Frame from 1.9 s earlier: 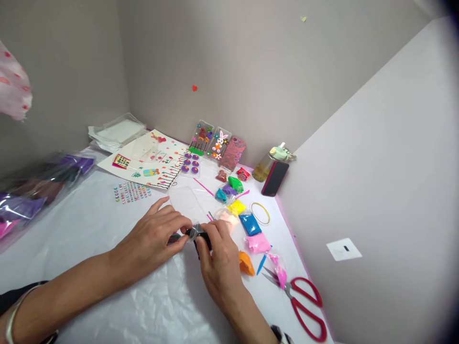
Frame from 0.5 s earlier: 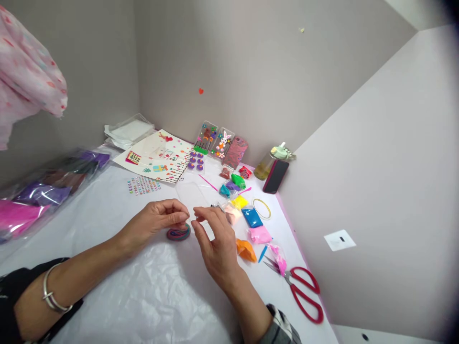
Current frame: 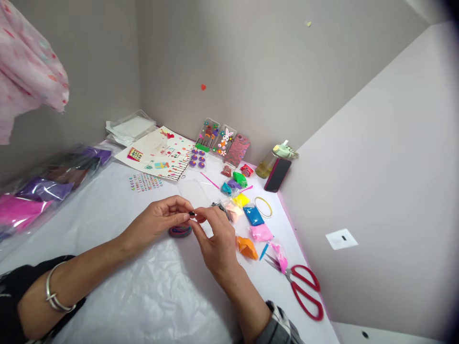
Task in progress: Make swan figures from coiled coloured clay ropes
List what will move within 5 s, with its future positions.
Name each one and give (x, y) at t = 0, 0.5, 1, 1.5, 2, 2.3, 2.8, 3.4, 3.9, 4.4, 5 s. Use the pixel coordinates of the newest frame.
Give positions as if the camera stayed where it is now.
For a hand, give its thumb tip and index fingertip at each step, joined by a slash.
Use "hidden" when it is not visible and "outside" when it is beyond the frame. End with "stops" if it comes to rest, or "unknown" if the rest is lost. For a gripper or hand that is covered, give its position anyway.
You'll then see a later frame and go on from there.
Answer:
left hand: (194, 215)/(194, 213) (192, 217)/(192, 219) (193, 218)/(191, 222) (192, 223)/(190, 229) (192, 213)/(189, 219) (194, 216)/(191, 217) (188, 212)/(192, 215) (189, 204)/(186, 216) (181, 198)/(184, 205) (187, 208)/(189, 219) (188, 211)/(187, 213)
right hand: (191, 219)/(191, 214) (193, 219)/(188, 218) (193, 221)/(186, 218) (191, 221)/(185, 228) (199, 214)/(198, 217) (191, 221)/(188, 213) (199, 227)/(195, 227) (200, 216)/(199, 214) (206, 210)/(204, 221) (189, 219)/(186, 219) (187, 218)/(185, 216)

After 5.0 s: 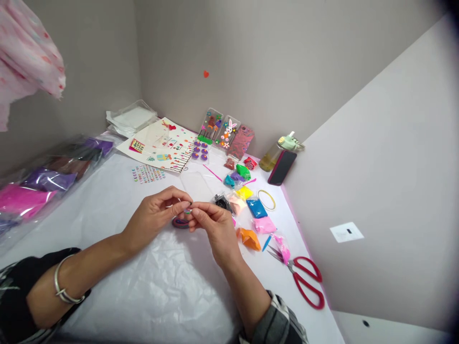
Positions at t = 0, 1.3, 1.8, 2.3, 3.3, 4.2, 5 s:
left hand: (192, 201)/(191, 204) (186, 196)/(181, 200) (187, 199)/(186, 198) (185, 193)/(187, 197) (186, 200)/(183, 199) (191, 203)/(192, 209) (186, 203)/(192, 204)
right hand: (191, 209)/(189, 207) (200, 202)/(203, 208) (198, 207)/(200, 206) (198, 206)/(196, 203) (197, 207)/(198, 203) (203, 203)/(203, 205) (203, 203)/(203, 205)

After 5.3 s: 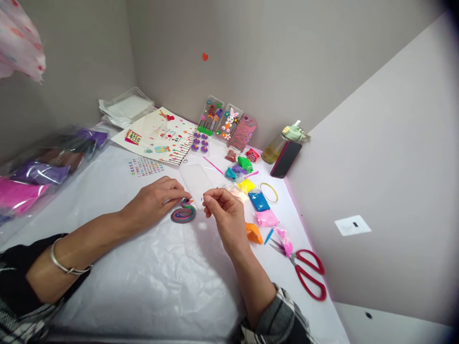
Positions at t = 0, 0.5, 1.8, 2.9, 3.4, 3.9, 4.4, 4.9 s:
multicoloured coiled clay swan: (184, 213) (184, 213) (184, 213) (203, 197) (205, 190) (212, 188) (206, 191) (206, 191)
small bit of black clay: hidden hidden hidden hidden (187, 163) (191, 176) (196, 180) (196, 180)
left hand: (184, 198)/(191, 200) (184, 199)/(191, 201) (179, 195)/(176, 198) (159, 173)/(163, 201) (187, 165)/(193, 162) (193, 178)/(196, 175) (195, 180)/(203, 177) (194, 180)/(201, 177)
right hand: (204, 196)/(204, 199) (204, 196)/(203, 198) (194, 211)/(197, 210) (210, 192)/(200, 191) (210, 193)/(206, 188) (214, 189)/(207, 191) (201, 198)/(198, 190) (199, 199)/(198, 192)

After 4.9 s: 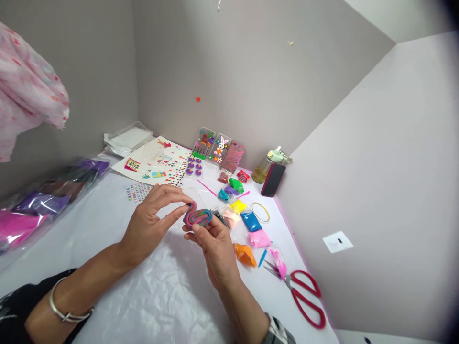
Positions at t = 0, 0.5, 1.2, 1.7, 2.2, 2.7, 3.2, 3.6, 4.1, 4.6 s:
multicoloured coiled clay swan: (198, 216) (198, 216) (197, 217) (196, 217) (196, 218) (209, 212) (202, 212) (196, 213) (188, 215) (192, 219)
small bit of black clay: (189, 205) (189, 205) (189, 205) (189, 207) (189, 209) (207, 200) (199, 202) (195, 203) (191, 204) (196, 208)
left hand: (188, 206)/(194, 203) (188, 205)/(195, 202) (184, 204)/(189, 199) (187, 202)/(188, 196) (187, 202)/(191, 198) (200, 220)/(200, 212) (197, 218)/(197, 209) (195, 218)/(196, 213) (191, 215)/(189, 209) (193, 219)/(192, 214)
right hand: (192, 224)/(191, 217) (191, 224)/(191, 217) (191, 225)/(191, 219) (189, 225)/(190, 219) (188, 227)/(190, 219) (203, 219)/(205, 213) (202, 217)/(202, 211) (199, 218)/(199, 214) (245, 202)/(237, 205) (240, 256)/(235, 237)

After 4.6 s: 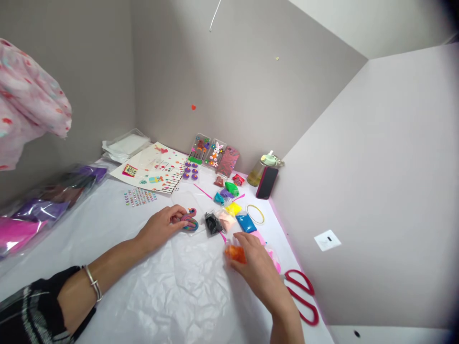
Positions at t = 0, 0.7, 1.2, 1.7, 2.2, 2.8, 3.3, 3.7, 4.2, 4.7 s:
bag of orange clay: (236, 254) (211, 248) (210, 249) (207, 258) (213, 255) (227, 245) (238, 250) stops
small lump of orange clay: hidden hidden hidden hidden (197, 257) (189, 234) (192, 227) (192, 234) stops
left hand: (190, 221)/(189, 217) (198, 237)/(202, 239) (200, 244)/(204, 243) (202, 257)/(205, 256) (193, 264)/(194, 263) (195, 226)/(193, 229) (200, 226)/(202, 227) (193, 225)/(193, 236) (194, 236)/(193, 224) (191, 229)/(192, 230)
right hand: (235, 256)/(230, 239) (210, 253)/(209, 247) (210, 250)/(208, 246) (209, 256)/(207, 267) (214, 250)/(211, 257) (231, 247)/(225, 239) (193, 244)/(193, 219) (182, 241)/(185, 221) (192, 232)/(186, 232) (192, 232)/(195, 232)

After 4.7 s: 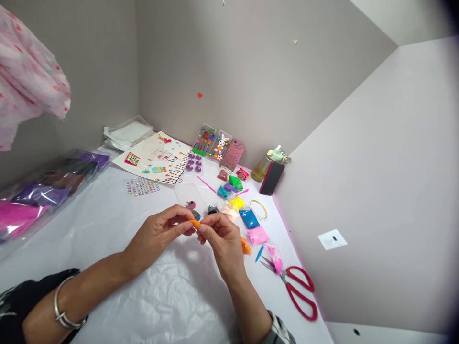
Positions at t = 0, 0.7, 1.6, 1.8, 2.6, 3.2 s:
bag of orange clay: (245, 247) (245, 247) (245, 247) (245, 247) (234, 249) (229, 254)
small lump of orange clay: (196, 225) hidden (177, 271) (222, 275) (200, 238) hidden
left hand: (195, 222)/(196, 223) (179, 220)/(195, 224) (180, 285)/(182, 285) (202, 237)/(205, 253) (221, 246)/(221, 246) (220, 251)/(221, 258)
right hand: (197, 224)/(199, 225) (182, 244)/(167, 239) outside (228, 278)/(225, 286) (237, 250)/(229, 244) (229, 252)/(218, 248)

